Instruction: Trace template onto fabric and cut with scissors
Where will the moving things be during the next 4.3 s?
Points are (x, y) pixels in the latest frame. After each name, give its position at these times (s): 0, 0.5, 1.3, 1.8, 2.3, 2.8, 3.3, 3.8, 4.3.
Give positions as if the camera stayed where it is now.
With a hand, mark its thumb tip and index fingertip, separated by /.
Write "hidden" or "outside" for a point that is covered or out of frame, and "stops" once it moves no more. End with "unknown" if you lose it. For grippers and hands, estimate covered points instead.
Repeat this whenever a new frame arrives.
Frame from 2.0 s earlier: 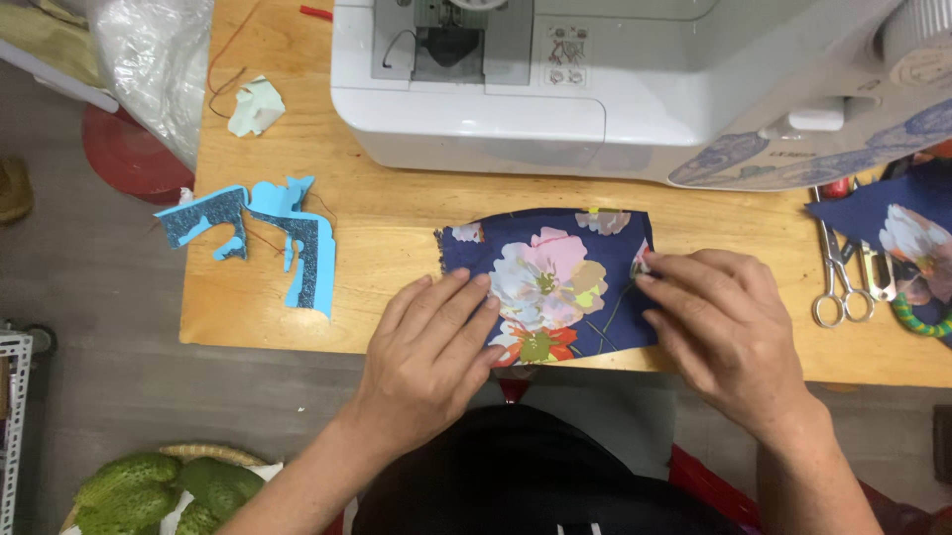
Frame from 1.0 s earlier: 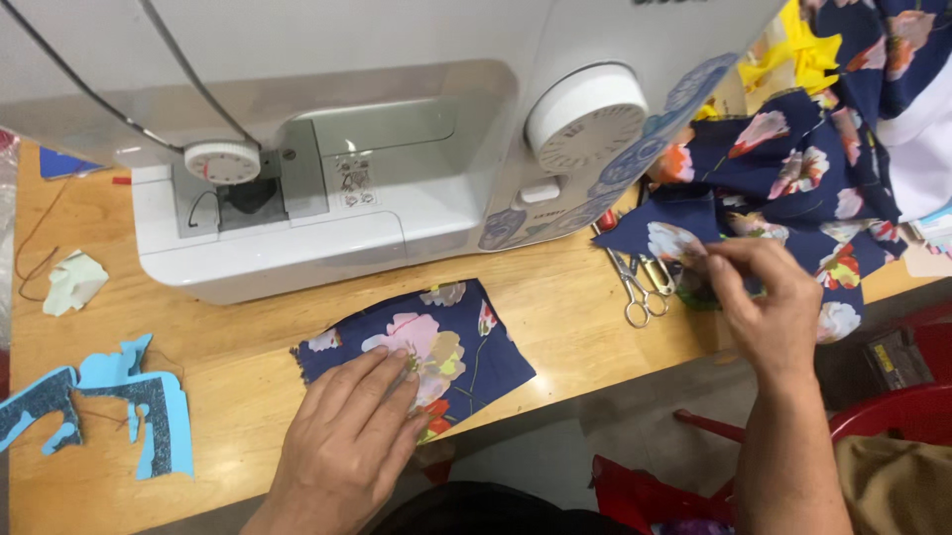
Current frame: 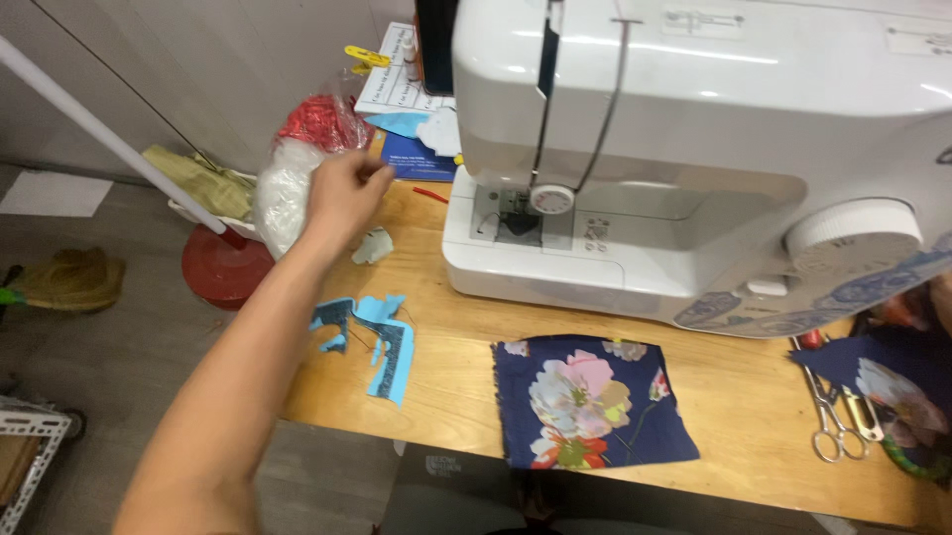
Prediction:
white pig-shaped paper template: (439, 134) (464, 218) (528, 436) (599, 422) (586, 391) (587, 385) stops
left hand: (394, 167)/(389, 166) (437, 124)/(432, 119) (452, 416)/(450, 419) (529, 422)/(538, 380) (534, 405)/(542, 393) (540, 411)/(544, 405) (541, 397)/(539, 391) (532, 394)/(538, 388) (528, 399)/(535, 389)

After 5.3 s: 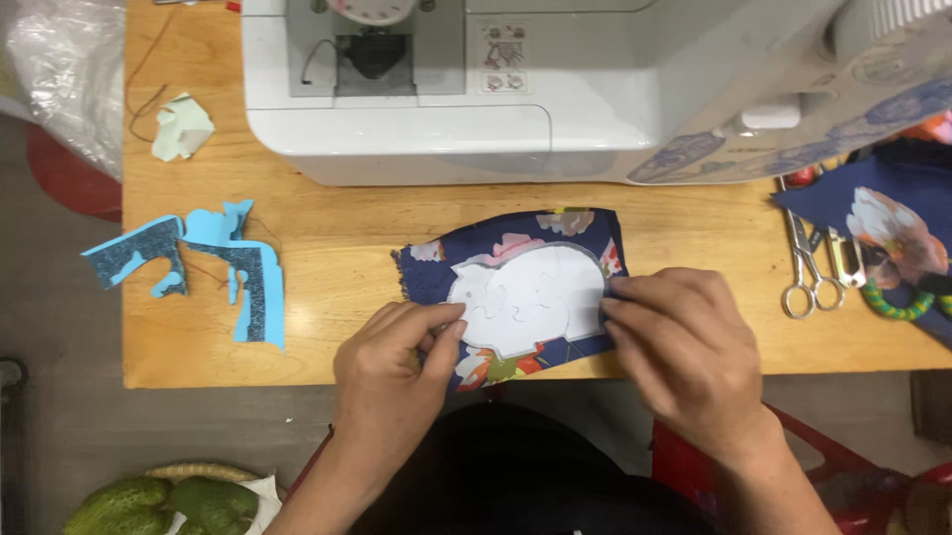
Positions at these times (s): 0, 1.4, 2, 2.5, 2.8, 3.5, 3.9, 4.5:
left hand: (458, 324)/(461, 315) (446, 319)/(451, 312) (450, 321)/(455, 316) (452, 321)/(457, 319) (454, 322)/(459, 317) (445, 317)/(450, 309) (440, 323)/(447, 320) (446, 311)/(443, 305)
right hand: (609, 321)/(608, 304) (633, 278)/(613, 265) (630, 274)/(612, 265) (635, 272)/(619, 261) (582, 305)/(574, 273) (564, 311)/(565, 280) stops

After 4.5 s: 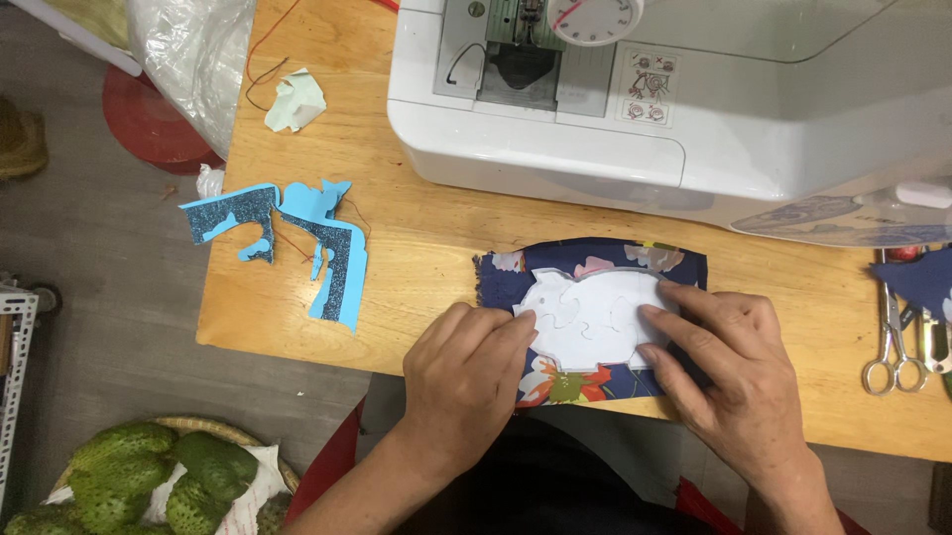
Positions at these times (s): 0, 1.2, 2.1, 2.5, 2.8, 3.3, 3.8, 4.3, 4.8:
white pig-shaped paper template: (592, 318) (627, 340) stops
red and silver marker: (903, 253) (903, 253) (903, 253) (903, 253) (903, 253) outside outside (797, 364) (728, 335)
red marker cap: hidden hidden hidden hidden hidden hidden outside (675, 340) (620, 332)
left hand: (527, 325)/(528, 319) (584, 367)/(600, 350) (574, 345)/(621, 347) (586, 351)/(621, 347) (582, 335)/(620, 346) (604, 345)/(619, 348) (599, 344)/(627, 342) (621, 367)/(649, 330) (642, 364)/(640, 324)
right hand: (641, 346)/(648, 312) (642, 350)/(644, 317) (658, 406)/(672, 360) (681, 425)/(692, 414) (848, 374)/(838, 366) (904, 239)/(938, 199) outside (860, 380)/(853, 356) (739, 322)/(740, 304)

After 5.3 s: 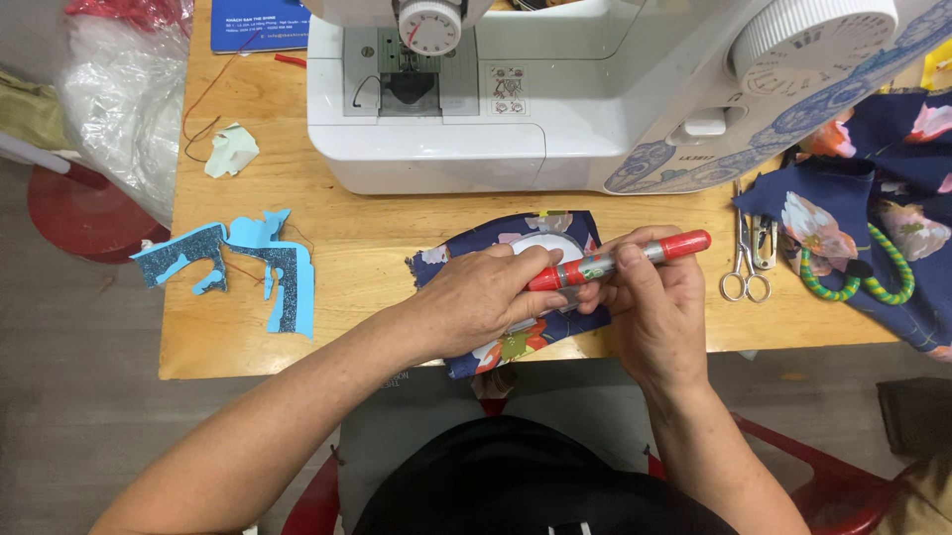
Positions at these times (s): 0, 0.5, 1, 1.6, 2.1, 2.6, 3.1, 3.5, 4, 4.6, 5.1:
red and silver marker: (617, 260) (599, 308) (577, 296) (588, 308) (652, 300) (742, 330) (646, 308) (636, 317) (638, 319) (633, 324) (641, 327)
red marker cap: (544, 279) (562, 245) (548, 286) (558, 299) (551, 283) (535, 287) (538, 294) (540, 298) (547, 306) (554, 339) (555, 347)
left hand: (560, 299)/(551, 281) (555, 284)/(556, 255) (558, 292)/(558, 285) (567, 300)/(560, 300) (558, 289)/(568, 276) (539, 295)/(530, 297) (542, 304)/(554, 294) (543, 307)/(560, 289) (547, 318)/(557, 294) (559, 354)/(537, 327) (561, 362)/(536, 333)
right hand: (627, 249)/(626, 243) (595, 281)/(568, 300) (587, 295)/(592, 334) (596, 322)/(581, 295) (638, 309)/(631, 279) (714, 335)/(717, 296) (599, 315)/(612, 300) (589, 318)/(606, 310) (594, 322)/(609, 317) (587, 321)/(601, 315) (592, 323)/(608, 318)

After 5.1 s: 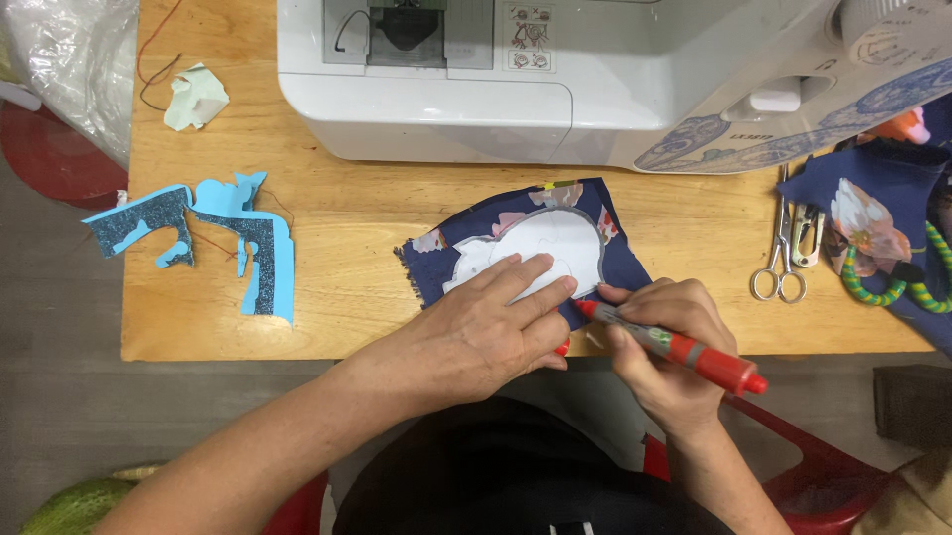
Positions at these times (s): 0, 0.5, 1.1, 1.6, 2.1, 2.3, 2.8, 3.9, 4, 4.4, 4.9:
red and silver marker: (669, 345) (664, 344) (693, 361) (672, 354) (698, 337) (751, 299) (746, 301) (644, 339) (645, 339) (660, 339) (655, 337)
red marker cap: (562, 348) (560, 345) (558, 346) (552, 351) (542, 338) (545, 339) (539, 333) stops
left hand: (568, 365)/(542, 330) (565, 364)/(539, 330) (564, 365)/(539, 329) (560, 372)/(539, 336) (547, 356)/(522, 334) (550, 358)/(527, 333) (547, 351)/(529, 326) (536, 349)/(532, 323) stops
right hand: (607, 324)/(625, 320) (605, 323)/(622, 319) (637, 337)/(653, 333) (609, 330)/(627, 329) (647, 321)/(663, 315) (715, 287)/(730, 279) (711, 287)/(718, 277) (582, 326)/(605, 321) (585, 325)/(607, 320) (598, 320)/(621, 317) (597, 319)/(620, 316)

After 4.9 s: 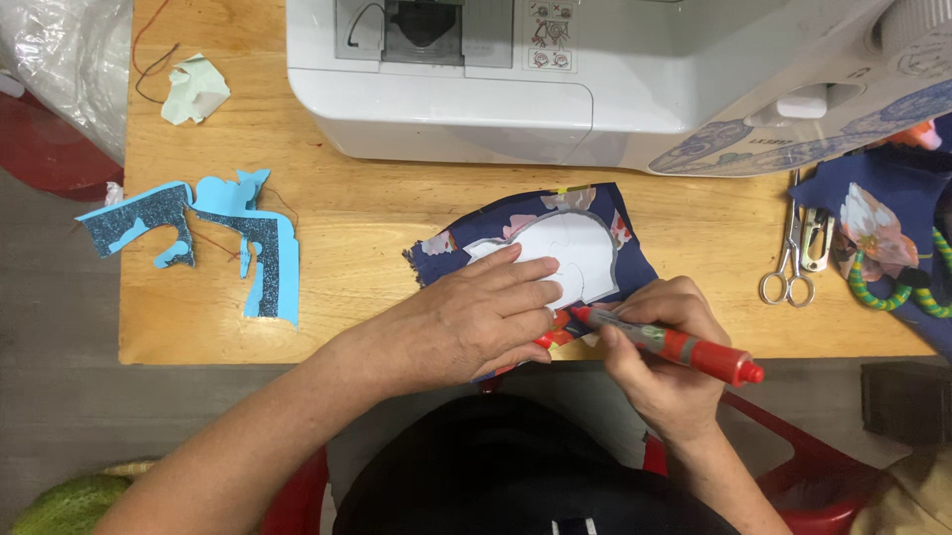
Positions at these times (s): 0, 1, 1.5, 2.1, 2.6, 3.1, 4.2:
red and silver marker: (668, 343) (668, 340) (661, 349) (668, 349) (663, 351) (654, 350) (730, 350)
red marker cap: (543, 340) (542, 340) (538, 335) (530, 329) stops
right hand: (609, 324)/(633, 321) (608, 321)/(631, 320) (600, 330)/(622, 326) (605, 333)/(628, 329) (600, 333)/(624, 330) (598, 333)/(621, 332) (670, 343)/(723, 330)

